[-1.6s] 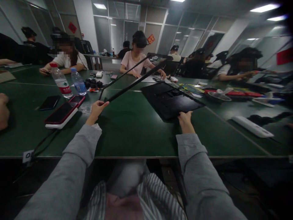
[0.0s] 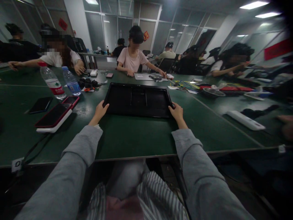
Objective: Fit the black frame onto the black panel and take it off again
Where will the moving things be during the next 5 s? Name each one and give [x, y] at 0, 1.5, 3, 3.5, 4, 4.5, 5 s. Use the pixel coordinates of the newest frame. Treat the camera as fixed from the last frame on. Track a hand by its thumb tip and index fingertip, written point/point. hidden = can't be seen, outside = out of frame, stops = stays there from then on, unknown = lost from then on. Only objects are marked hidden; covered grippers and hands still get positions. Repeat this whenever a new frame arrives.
black rectangular frame: [139, 100] [135, 102] [190, 99] [181, 95] [170, 91] [160, 86] [133, 97]
black plastic panel: [139, 100] [135, 102] [190, 100] [196, 102] [202, 105] stops
right hand: [169, 107]/[172, 103] [166, 106]/[168, 101] [202, 115]/[219, 113] unknown

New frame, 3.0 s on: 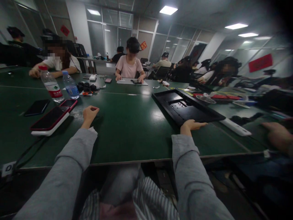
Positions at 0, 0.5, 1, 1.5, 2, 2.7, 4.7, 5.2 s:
black rectangular frame: [184, 105] [175, 101] [165, 97] [155, 93] [131, 102] [130, 110] [128, 77] [129, 79]
black plastic panel: [184, 106] [189, 108] [194, 111] [194, 111] [194, 111] [194, 111] hidden [163, 103]
left hand: [98, 109]/[97, 110] [98, 109]/[97, 110] [98, 110]/[97, 110] [100, 106]/[96, 105] [100, 106]/[100, 106] [102, 110]/[101, 111] [104, 102]/[100, 106] [105, 103]/[100, 106]

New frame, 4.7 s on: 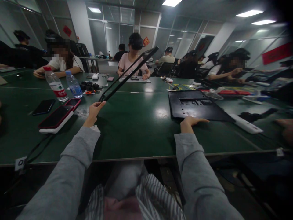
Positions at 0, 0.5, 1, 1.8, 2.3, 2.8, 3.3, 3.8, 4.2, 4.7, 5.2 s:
black rectangular frame: [129, 75] [130, 77] [139, 96] [138, 102] [137, 102] [133, 105] [133, 105] [149, 101] [182, 102] [194, 105] [180, 84]
black plastic panel: hidden [166, 100] [138, 102] [138, 102] [137, 102] [133, 105] [133, 105] [149, 101] [182, 103] [194, 106] [194, 106]
left hand: [106, 101]/[102, 105] [107, 102]/[102, 104] [113, 110]/[108, 108] [115, 113]/[113, 110] [106, 106]/[103, 104] [101, 108]/[99, 111] [101, 107]/[99, 112] [97, 108]/[96, 108] [97, 109]/[96, 109] [96, 109]/[95, 109] [97, 106]/[97, 110]

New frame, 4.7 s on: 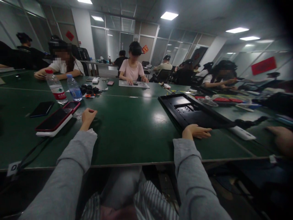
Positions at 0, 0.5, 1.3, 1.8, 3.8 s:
black rectangular frame: [191, 111] [178, 91] [135, 102] [130, 110] [136, 103]
left hand: [96, 112]/[94, 112] [96, 109]/[96, 113] [104, 108]/[102, 105] [100, 112]/[99, 112] [113, 113]/[109, 113]
right hand: [187, 115]/[198, 111] [181, 111]/[188, 102] [168, 112]/[171, 106] [161, 117]/[160, 112] [192, 127]/[209, 129]

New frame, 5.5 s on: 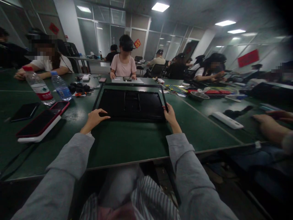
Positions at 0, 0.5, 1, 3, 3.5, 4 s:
black rectangular frame: [131, 100] [132, 104] [131, 104] [163, 103] [172, 98] [184, 90]
black plastic panel: [131, 105] [132, 104] [131, 104] [163, 103] [173, 105] [186, 107]
left hand: [110, 117]/[106, 115] [113, 120]/[109, 117] [102, 110]/[99, 107] [91, 106]/[87, 108] [88, 108]/[85, 109] [88, 109]/[85, 109]
right hand: [162, 109]/[164, 102] [162, 111]/[164, 104] [162, 113]/[162, 106] [179, 112]/[190, 112] unknown

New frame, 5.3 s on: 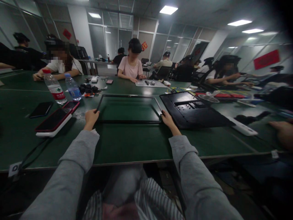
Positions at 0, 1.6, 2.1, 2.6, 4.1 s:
black rectangular frame: [130, 109] [134, 99] [123, 72] [129, 79] [136, 104]
black plastic panel: [192, 110] [192, 110] [190, 107] [155, 103] [136, 104]
left hand: [100, 112]/[99, 112] [111, 112]/[107, 112] [104, 103]/[100, 106] [106, 104]/[101, 106] [108, 110]/[105, 106]
right hand: [160, 115]/[159, 110] [185, 111]/[197, 105] [188, 118]/[207, 120] [169, 113]/[174, 104] [165, 115]/[166, 108]

